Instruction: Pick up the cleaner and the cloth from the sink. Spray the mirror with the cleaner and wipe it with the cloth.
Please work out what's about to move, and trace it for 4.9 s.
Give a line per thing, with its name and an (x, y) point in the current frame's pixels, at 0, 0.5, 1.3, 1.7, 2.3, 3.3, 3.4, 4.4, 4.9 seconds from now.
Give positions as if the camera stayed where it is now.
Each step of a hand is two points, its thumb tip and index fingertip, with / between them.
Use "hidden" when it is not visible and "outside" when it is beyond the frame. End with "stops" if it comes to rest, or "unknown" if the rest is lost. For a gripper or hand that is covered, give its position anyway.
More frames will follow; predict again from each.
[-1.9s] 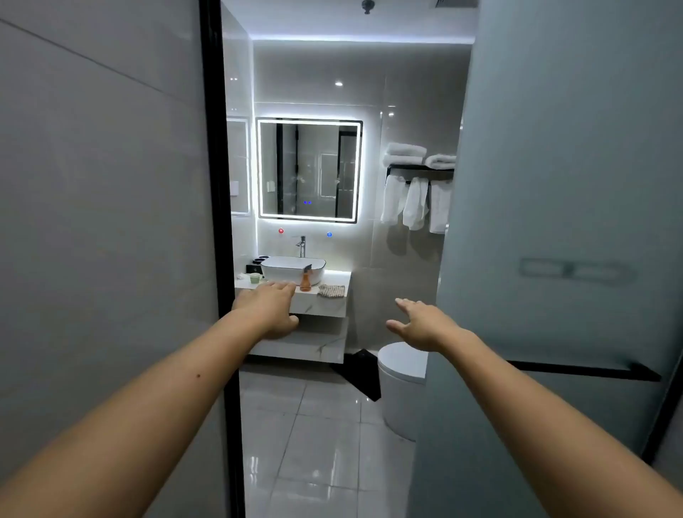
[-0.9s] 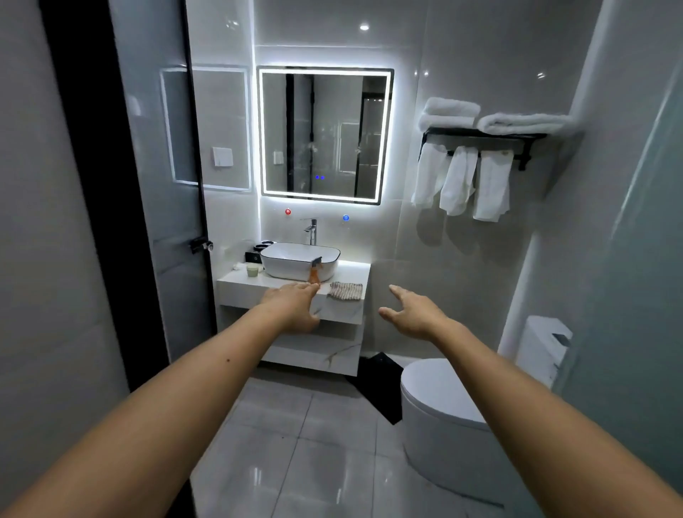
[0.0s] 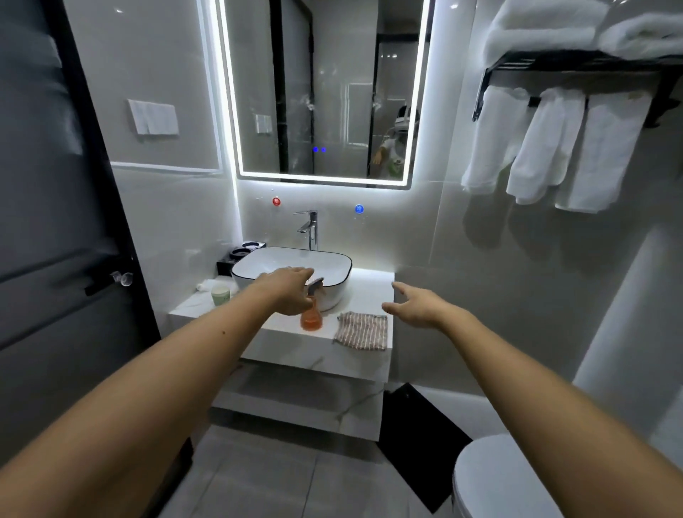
orange spray bottle: (312, 310) (312, 310) (312, 310) (313, 304) (328, 309) (330, 314) (331, 315) (347, 223) (329, 179)
brown striped cloth: (362, 330) (362, 330) (362, 330) (362, 330) (362, 330) (363, 335) (363, 335) (370, 210) (358, 167)
left hand: (311, 298)/(313, 266) (315, 244)/(315, 226) (321, 288)/(321, 277) (320, 290)/(327, 283) (337, 302)/(337, 284) (340, 298)/(340, 295) (342, 297)/(340, 296) (355, 203)/(352, 202) (337, 158)/(334, 158)
right hand: (383, 302)/(392, 278) (353, 245)/(358, 235) (348, 296)/(353, 292) (352, 313)/(357, 307) (356, 321)/(361, 310) (360, 317)/(367, 318) (360, 318)/(367, 320) (370, 200)/(377, 198) (358, 154)/(364, 150)

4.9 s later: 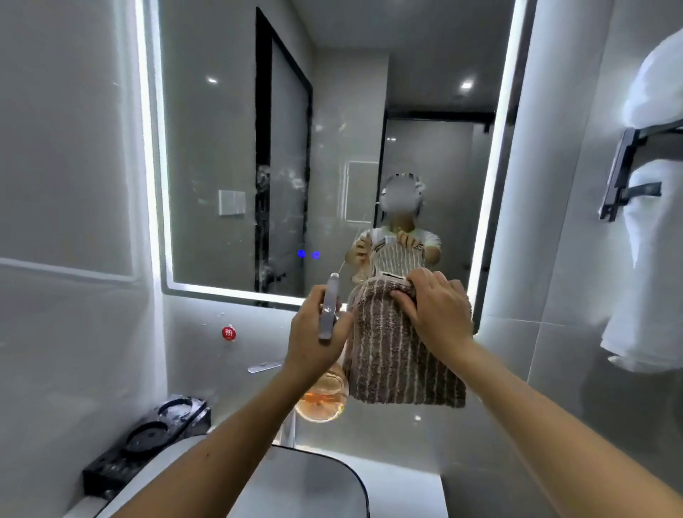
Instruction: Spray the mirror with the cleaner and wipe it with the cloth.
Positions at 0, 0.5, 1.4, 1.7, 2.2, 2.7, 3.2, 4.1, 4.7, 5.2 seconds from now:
orange spray bottle: (323, 368) (263, 273) (399, 260) (407, 259) (410, 261) (409, 256) (398, 250) (400, 253) (352, 238) (349, 240)
brown striped cloth: (403, 342) (334, 261) (441, 256) (448, 259) (450, 258) (448, 255) (446, 253) (446, 254) (409, 234) (400, 212)
left hand: (346, 311)/(338, 309) (297, 230)/(289, 230) (421, 214)/(416, 214) (431, 214)/(427, 213) (428, 220)/(426, 216) (421, 211)/(422, 216) (414, 204)/(414, 217) (419, 210)/(421, 218) (367, 198)/(370, 209) (363, 196)/(360, 208)
right hand: (395, 293)/(411, 288) (339, 224)/(351, 217) (432, 229)/(442, 220) (436, 225)/(444, 219) (432, 242)/(436, 225) (430, 248)/(439, 228) (427, 250)/(439, 224) (427, 250)/(438, 224) (389, 233)/(404, 201) (382, 208)/(402, 176)

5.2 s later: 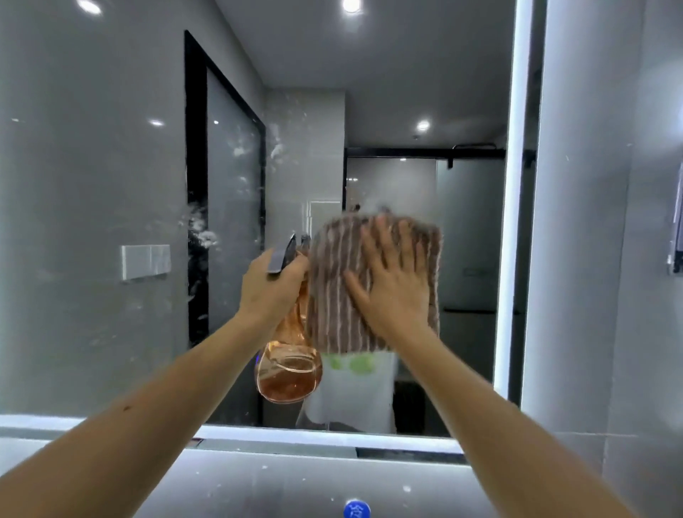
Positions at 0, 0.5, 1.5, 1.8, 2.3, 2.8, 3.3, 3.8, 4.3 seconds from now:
orange spray bottle: (287, 339) (268, 354) (217, 362) (227, 310) (236, 263) (253, 255) (233, 249) (190, 278) (210, 256)
brown striped cloth: (376, 283) (367, 282) (314, 287) (313, 257) (327, 231) (345, 236) (340, 222) (318, 274) (305, 242)
left hand: (310, 255)/(307, 273) (287, 269)/(291, 284) (236, 276)/(242, 286) (242, 222)/(240, 245) (252, 186)/(255, 206) (271, 185)/(283, 199) (244, 183)/(260, 193) (217, 206)/(209, 224) (228, 185)/(241, 202)
right hand: (345, 270)/(372, 219) (339, 266)/(354, 216) (296, 268)/(284, 227) (294, 226)/(295, 185) (316, 204)/(323, 159) (330, 214)/(339, 167) (322, 195)/(331, 146) (281, 258)/(293, 222) (276, 220)/(282, 178)

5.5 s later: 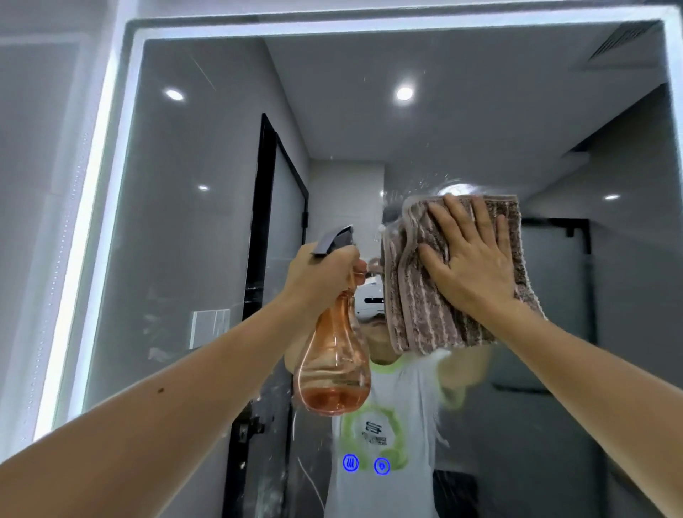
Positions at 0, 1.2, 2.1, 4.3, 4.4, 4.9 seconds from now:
orange spray bottle: (334, 336) (264, 472) (223, 461) (213, 345) (149, 369) (7, 418)
brown striped cloth: (457, 274) (430, 442) (364, 309) (343, 275) (283, 286) (164, 324)
left hand: (358, 258)/(366, 268) (297, 369)/(307, 373) (261, 345)/(270, 354) (239, 254)/(241, 259) (181, 274)/(185, 285) (44, 315)/(44, 333)
right hand: (420, 239)/(434, 190) (380, 420)/(380, 366) (324, 292)/(330, 242) (304, 247)/(312, 192) (243, 262)/(253, 209) (114, 309)/(136, 262)

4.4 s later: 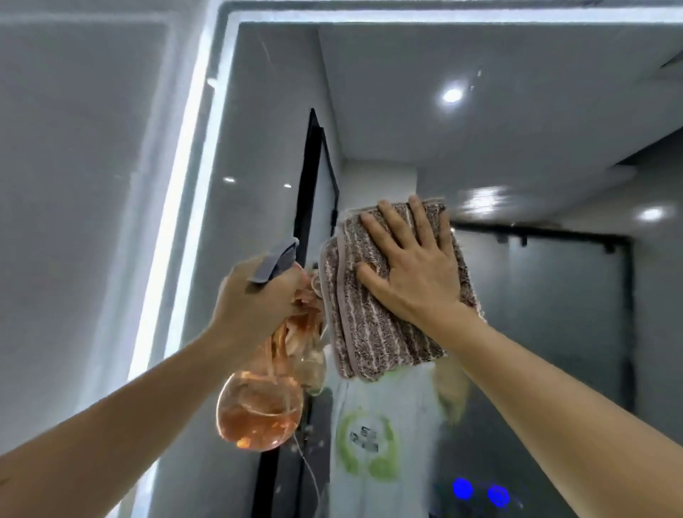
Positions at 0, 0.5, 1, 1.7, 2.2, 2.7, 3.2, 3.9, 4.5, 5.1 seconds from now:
orange spray bottle: (264, 368) (118, 408) (271, 463) (426, 486) (432, 490) (424, 482) (349, 447) (303, 466) (317, 465) (326, 459)
brown striped cloth: (397, 288) (261, 319) (411, 362) (553, 418) (555, 420) (554, 419) (484, 333) (452, 345) (437, 357) (449, 375)
left hand: (296, 268)/(296, 280) (151, 301)/(150, 320) (303, 348)/(301, 369) (437, 367)/(458, 381) (437, 367)/(465, 396) (423, 366)/(440, 394) (375, 335)/(377, 352) (337, 347)/(347, 361) (345, 342)/(350, 360) (354, 334)/(363, 354)
right hand: (357, 259)/(366, 203) (212, 299)/(230, 251) (369, 335)/(379, 284) (508, 379)/(523, 322) (511, 378)/(526, 323) (511, 378)/(523, 322) (443, 301)/(459, 243) (411, 316)/(421, 264) (396, 326)/(406, 272) (404, 342)/(413, 283)

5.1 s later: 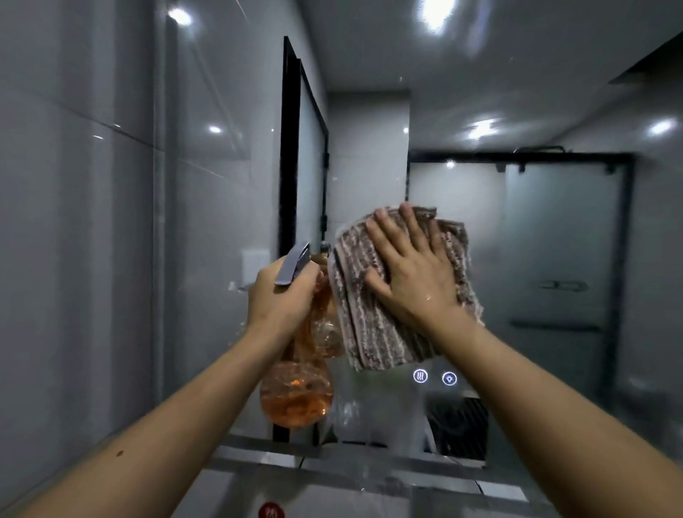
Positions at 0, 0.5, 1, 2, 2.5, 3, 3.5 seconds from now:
orange spray bottle: (297, 358) (320, 362) (327, 362) (317, 371) (320, 363) (287, 333) (208, 385)
brown striped cloth: (403, 288) (407, 282) (441, 275) (422, 349) (423, 348) (392, 274) (363, 311)
left hand: (314, 259)/(324, 275) (332, 262)/(334, 271) (349, 263)/(346, 278) (328, 277)/(343, 300) (338, 278)/(354, 284) (296, 252)/(306, 259) (229, 296)/(240, 302)
right hand: (363, 265)/(371, 212) (375, 259)/(376, 207) (401, 255)/(398, 202) (379, 329)/(378, 277) (379, 329)/(378, 278) (355, 248)/(365, 194) (323, 289)/(331, 237)

